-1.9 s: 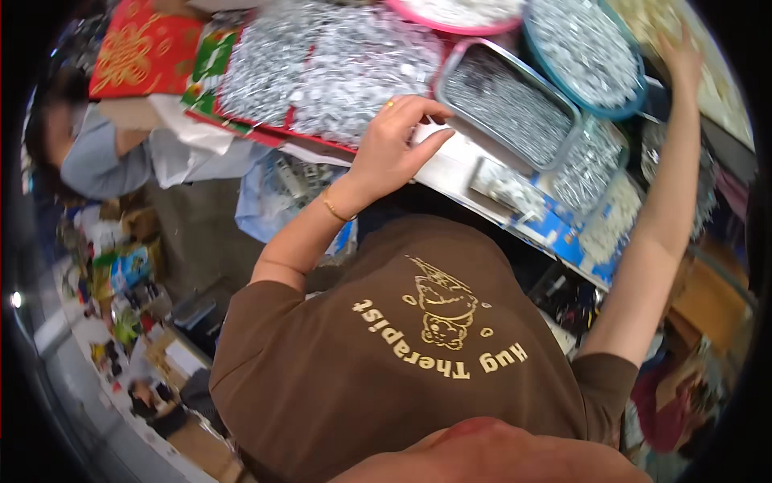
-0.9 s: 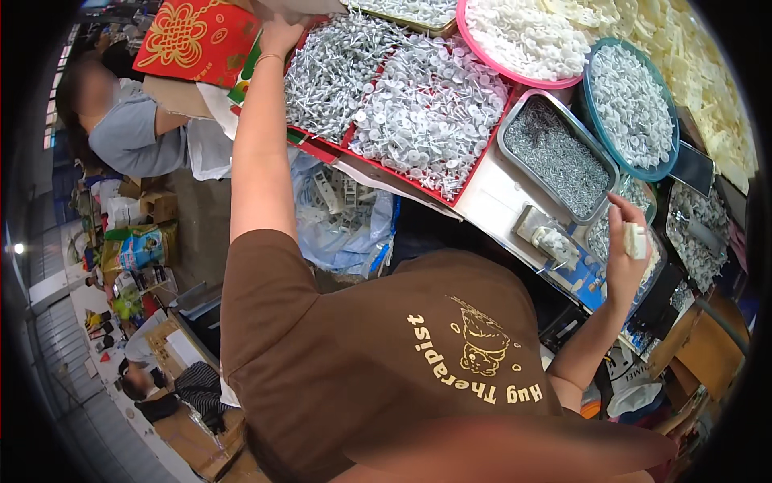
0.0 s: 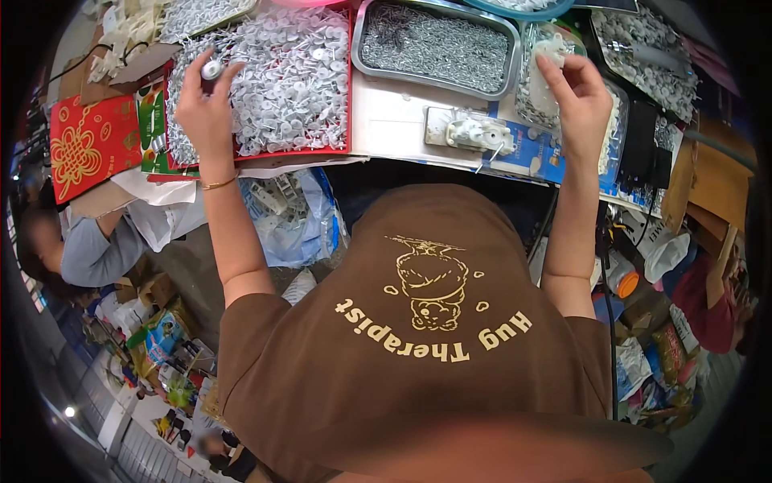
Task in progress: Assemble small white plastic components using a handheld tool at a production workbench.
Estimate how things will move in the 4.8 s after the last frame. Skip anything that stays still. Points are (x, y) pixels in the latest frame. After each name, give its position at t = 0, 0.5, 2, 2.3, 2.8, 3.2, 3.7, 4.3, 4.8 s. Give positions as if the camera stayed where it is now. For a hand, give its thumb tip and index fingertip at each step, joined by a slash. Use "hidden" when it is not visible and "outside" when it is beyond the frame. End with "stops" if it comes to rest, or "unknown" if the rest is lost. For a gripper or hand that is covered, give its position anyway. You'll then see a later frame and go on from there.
white perforated gearbox cover: (551, 53) (543, 100) (486, 129) (474, 131) (480, 132) stops
round grey spring drum: (212, 70) (466, 101) hidden hidden hidden hidden hidden hidden hidden
left hand: (240, 64)/(220, 54) (471, 125)/(474, 91) (446, 143)/(442, 129) (445, 144)/(440, 122) (463, 150)/(466, 117) (466, 147)/(466, 113) (454, 149)/(471, 120) (452, 145)/(463, 117) (471, 141)/(455, 120)
right hand: (538, 63)/(547, 58) (558, 80)/(577, 82) (497, 140)/(509, 113) (480, 149)/(481, 120) (503, 155)/(507, 122) (502, 150)/(501, 120) (501, 148)/(505, 119) (477, 178)/(490, 162) (518, 137)/(519, 132)

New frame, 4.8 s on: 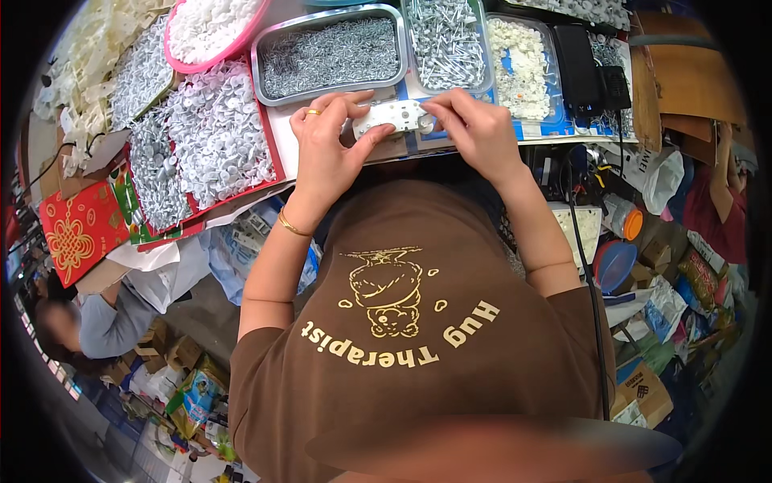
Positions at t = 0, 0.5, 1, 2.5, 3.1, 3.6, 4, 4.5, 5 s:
white perforated gearbox cover: (393, 117) (389, 118) (378, 120) stops
left hand: (387, 131)/(362, 117) (367, 137)/(369, 109) (324, 66)/(320, 64) (354, 125)/(354, 122) (338, 70)/(331, 61) (334, 64)/(331, 61) (344, 128)/(348, 120) (363, 145)/(364, 136) (399, 141)/(388, 134)
right hand: (433, 110)/(433, 105) (514, 64)/(523, 65) (513, 66)/(519, 61) (429, 132)/(430, 120) (401, 62)/(409, 54) (372, 50)/(376, 44) (393, 101)/(393, 94) (381, 48)/(390, 42) (374, 59)/(381, 53)

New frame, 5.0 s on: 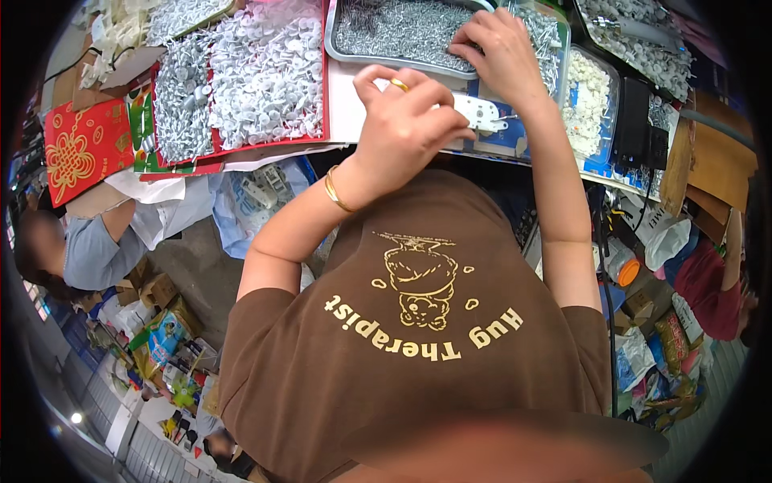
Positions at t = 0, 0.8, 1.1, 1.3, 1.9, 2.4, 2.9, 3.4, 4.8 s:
grey electric screwdriver: (642, 31) (642, 31) (642, 31) (656, 31) (706, 89) (649, 138) (639, 152) (638, 142) (531, 99)
left hand: (468, 134)/(461, 124) (422, 32)/(417, 24) (422, 39)/(412, 37) (417, 31)/(412, 31) (444, 55)/(448, 49) (496, 133)/(489, 126) (489, 128)/(490, 98) (488, 126)/(490, 95) (442, 126)/(435, 102)
right hand: (455, 44)/(464, 41) (510, 93)/(511, 85) (657, 29)/(682, 61) (667, 45)/(683, 60) (707, 76)/(665, 44) (637, 126)/(570, 64) (589, 114)/(558, 98) (610, 118)/(563, 81) (433, 125)/(434, 96)

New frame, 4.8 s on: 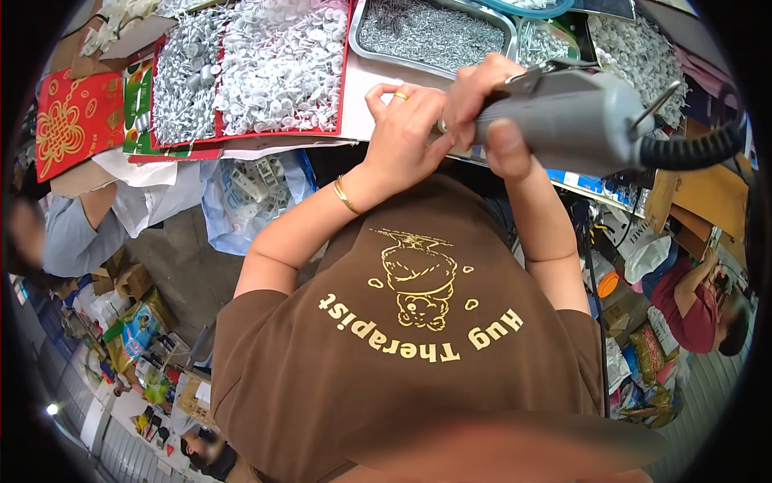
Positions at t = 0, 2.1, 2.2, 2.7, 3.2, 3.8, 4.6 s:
grey electric screwdriver: (561, 121) (653, 61) stops
thin metal axle: hidden hidden hidden (596, 84) (530, 108) (519, 117) (497, 133)
left hand: (452, 134)/(451, 110) outside outside (469, 57)/(468, 51) (443, 130)/(451, 110) (457, 136)/(462, 126) (457, 133)/(450, 127)
right hand: (481, 133)/(467, 105) (672, 115)/(674, 113) (639, 89)/(648, 81) (599, 84)/(595, 64) (527, 110)/(516, 94) (521, 120)/(511, 106) (479, 153)/(478, 142)

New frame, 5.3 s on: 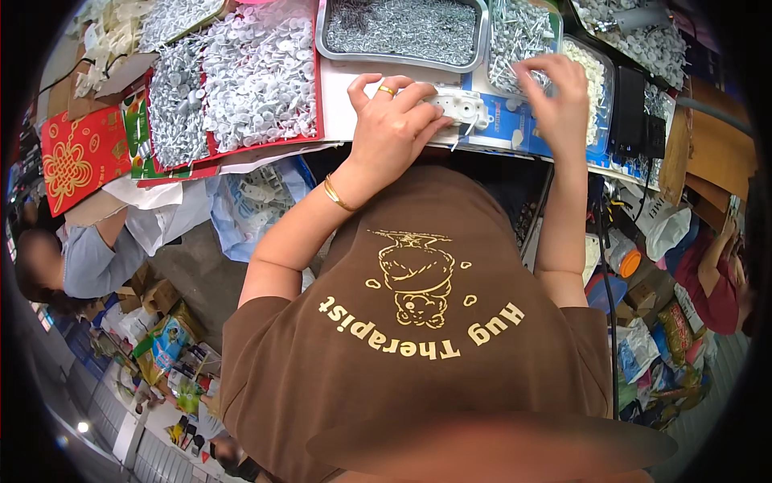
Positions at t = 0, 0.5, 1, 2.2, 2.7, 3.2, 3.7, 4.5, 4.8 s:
small white plastic gear: hidden hidden hidden outside (486, 40) (434, 52) (447, 63) hidden hidden
small white plastic gear: hidden hidden hidden hidden outside (416, 65) (421, 71) hidden hidden
left hand: (445, 122)/(433, 119) (253, 58)/(243, 63) (293, 49)/(286, 47) (383, 43)/(396, 31) outside (399, 58)/(410, 55) (401, 58)/(410, 62) (434, 101)/(431, 96) (450, 115)/(442, 102)
right hand: (514, 77)/(523, 69) (543, 60)/(545, 56) (475, 104)/(479, 98) outside (491, 46)/(491, 34) (444, 50)/(446, 43) (455, 58)/(460, 50) (382, 16)/(390, 12) (404, 20)/(413, 11)

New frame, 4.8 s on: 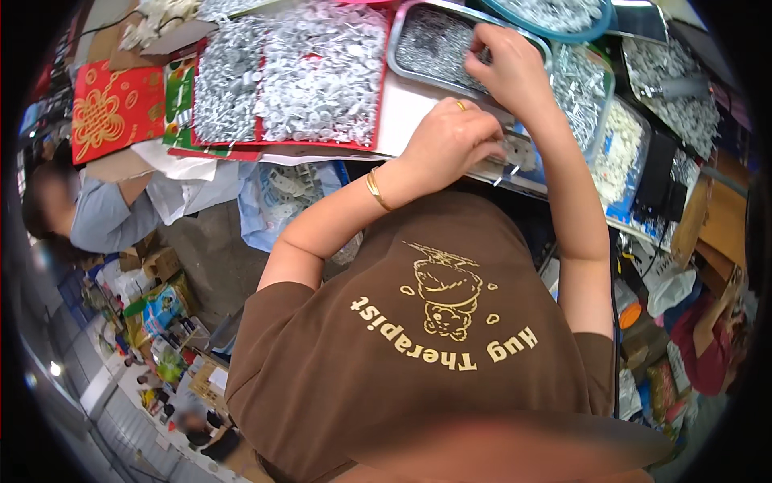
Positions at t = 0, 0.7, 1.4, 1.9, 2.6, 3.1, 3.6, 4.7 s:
left hand: (497, 152)/(493, 139) outside (467, 81)/(469, 69) (475, 165)/(487, 156) (484, 149)/(480, 142) (248, 31)/(230, 35) (230, 50)/(215, 64) (463, 139)/(478, 133)
right hand: (470, 51)/(479, 43) (506, 85)/(509, 80) (502, 85)/(489, 74) (523, 114)/(528, 109) (503, 148)/(500, 132) (547, 114)/(549, 91) (650, 75)/(657, 71) (517, 171)/(521, 165)

